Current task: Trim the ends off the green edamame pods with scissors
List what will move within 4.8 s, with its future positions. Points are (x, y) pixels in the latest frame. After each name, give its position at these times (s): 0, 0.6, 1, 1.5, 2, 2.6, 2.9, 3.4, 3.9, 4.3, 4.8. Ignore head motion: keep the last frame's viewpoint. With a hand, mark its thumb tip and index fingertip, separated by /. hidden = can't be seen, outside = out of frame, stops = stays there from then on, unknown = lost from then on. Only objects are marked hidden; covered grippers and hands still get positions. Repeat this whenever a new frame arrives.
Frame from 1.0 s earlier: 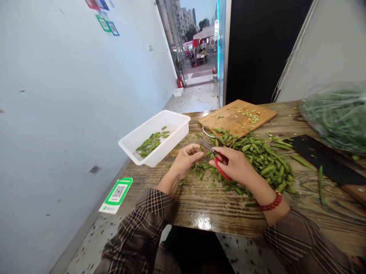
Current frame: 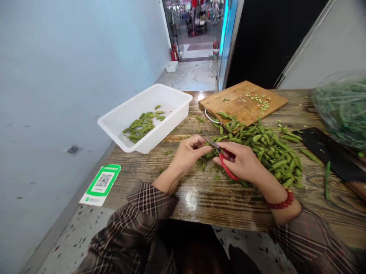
red-handled scissors: (220, 151) (220, 149) (219, 150) (226, 142) (225, 143) (220, 150) (220, 150) (219, 152) (221, 148) stops
green edamame pod: (202, 146) (197, 139) (200, 140) (195, 142) hidden hidden hidden hidden hidden hidden hidden
green edamame pod: hidden hidden hidden hidden (203, 154) (201, 145) (200, 145) (200, 145) (193, 138) (201, 140) (201, 142)
left hand: (213, 149)/(209, 147) (202, 139)/(199, 137) (204, 141)/(201, 140) (195, 135)/(196, 135) (202, 157)/(205, 154) (206, 148)/(204, 145) (209, 147)/(208, 148) (208, 148)/(206, 150) (194, 136)/(192, 135) (203, 140)/(198, 140) (206, 142)/(203, 142)
right hand: (214, 160)/(212, 148) (214, 158)/(214, 144) (213, 160)/(213, 145) (219, 150)/(220, 139) (219, 150)/(220, 139) (214, 161)/(213, 146) (215, 159)/(213, 147) (216, 159)/(213, 153) (215, 156)/(215, 144) stops

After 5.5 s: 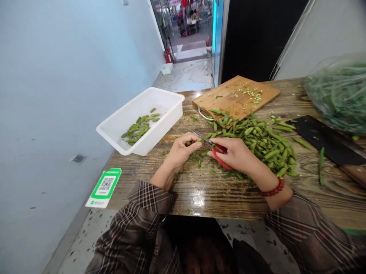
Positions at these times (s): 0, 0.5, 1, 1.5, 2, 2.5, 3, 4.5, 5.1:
red-handled scissors: (213, 147) (219, 138) (215, 143) (212, 147) (213, 146) (213, 147) (212, 145) (241, 122) (226, 134)
green edamame pod: hidden (204, 153) (189, 137) (194, 142) (194, 143) (195, 143) (191, 138) hidden hidden
left hand: (203, 144)/(202, 145) (205, 156)/(204, 153) (195, 137)/(193, 137) (203, 143)/(202, 141) (203, 145)/(202, 146) (204, 144)/(200, 146) (195, 137)/(191, 136) (205, 144)/(206, 144) (210, 147)/(208, 147)
right hand: (208, 154)/(207, 147) (214, 145)/(213, 136) (209, 152)/(208, 140) (207, 156)/(206, 144) (208, 155)/(207, 143) (208, 155)/(206, 146) (207, 155)/(206, 143) (233, 124)/(231, 117) (219, 140)/(217, 131)

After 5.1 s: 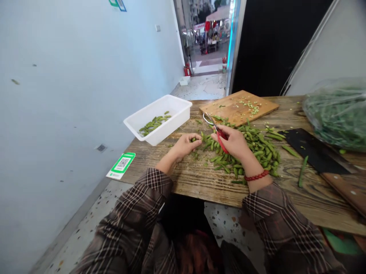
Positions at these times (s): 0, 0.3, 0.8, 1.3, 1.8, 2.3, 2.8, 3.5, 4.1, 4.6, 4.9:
red-handled scissors: (218, 132) (219, 140) (213, 144) (213, 141) (211, 142) (213, 141) (218, 135) (217, 138) (215, 139) stops
green edamame pod: (197, 139) (199, 135) (199, 139) (191, 133) (196, 136) (199, 135) (195, 136) hidden hidden hidden hidden
left hand: (204, 142)/(203, 143) (205, 136)/(206, 137) (207, 140)/(207, 144) (196, 131)/(194, 133) (198, 133)/(195, 135) (201, 133)/(197, 138) (197, 132)/(196, 135) (203, 137)/(201, 138) (205, 137)/(203, 136) stops
right hand: (211, 136)/(212, 130) (212, 146)/(212, 137) (209, 151)/(207, 143) (209, 148)/(208, 138) (207, 150)/(207, 138) (210, 148)/(209, 138) (214, 142)/(214, 135) (212, 144)/(214, 135) (209, 147)/(211, 136) (208, 148)/(209, 138) (209, 148)/(210, 140)

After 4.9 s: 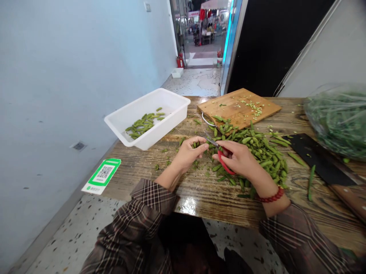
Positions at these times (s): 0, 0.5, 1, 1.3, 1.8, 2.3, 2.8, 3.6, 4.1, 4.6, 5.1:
red-handled scissors: (219, 148) (219, 147) (217, 148) (217, 150) (230, 137) (268, 124) (260, 125) (258, 127) (254, 125) stops
green edamame pod: (200, 144) (191, 139) (197, 142) (195, 140) (164, 119) hidden hidden hidden hidden hidden hidden
left hand: (211, 145)/(207, 144) (201, 138)/(196, 137) (206, 142)/(201, 142) (203, 140)/(200, 140) (170, 114)/(167, 112) (197, 126)/(198, 120) (217, 145)/(220, 141) (211, 135)/(213, 132) (206, 120)/(206, 122) (208, 125)/(211, 127) (210, 130)/(209, 124)
right hand: (214, 157)/(213, 146) (213, 156)/(213, 144) (213, 156)/(213, 146) (213, 157)/(212, 150) (223, 141)/(223, 134) (261, 122)/(255, 121) (255, 122)/(248, 120) (250, 125)/(246, 121) (247, 125)/(244, 122) stops

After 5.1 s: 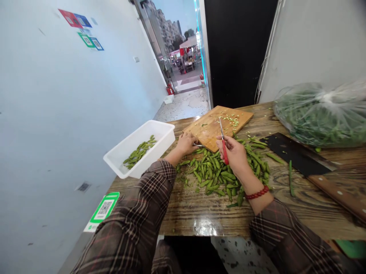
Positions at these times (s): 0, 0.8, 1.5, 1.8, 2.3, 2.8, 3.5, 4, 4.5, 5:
red-handled scissors: (224, 142) (224, 143) (222, 145) (219, 146) (204, 159) (200, 167) (201, 168) (204, 163) (201, 165) (201, 165)
left hand: (198, 148)/(196, 143) (197, 152)/(200, 144) (180, 165)/(174, 151) (184, 166)/(188, 163) (189, 159)/(186, 157) (191, 166)/(194, 169) (192, 168)/(193, 175) (187, 162)/(186, 163) (186, 161)/(185, 162) (188, 161)/(187, 165)
right hand: (215, 142)/(216, 139) (215, 143)/(216, 141) (213, 146)/(215, 141) (211, 149)/(212, 143) (200, 167)/(201, 156) (198, 177)/(196, 165) (198, 177)/(196, 167) (199, 170)/(200, 161) (197, 175)/(197, 162) (200, 173)/(199, 163)

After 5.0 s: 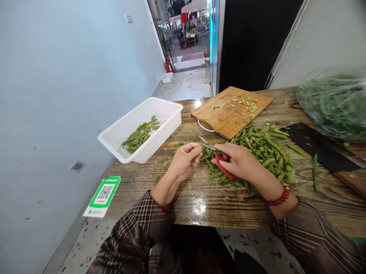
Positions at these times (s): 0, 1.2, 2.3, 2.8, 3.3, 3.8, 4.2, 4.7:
red-handled scissors: (217, 152) (220, 151) (217, 154) (217, 152) (217, 155) (217, 156) (218, 155) (224, 145)
right hand: (215, 161)/(213, 150) (215, 159)/(213, 146) (214, 162)/(212, 155) (212, 163)/(212, 149) (215, 163)/(211, 154) (214, 164)/(215, 162) (212, 163)/(214, 159) (218, 151)/(218, 145)

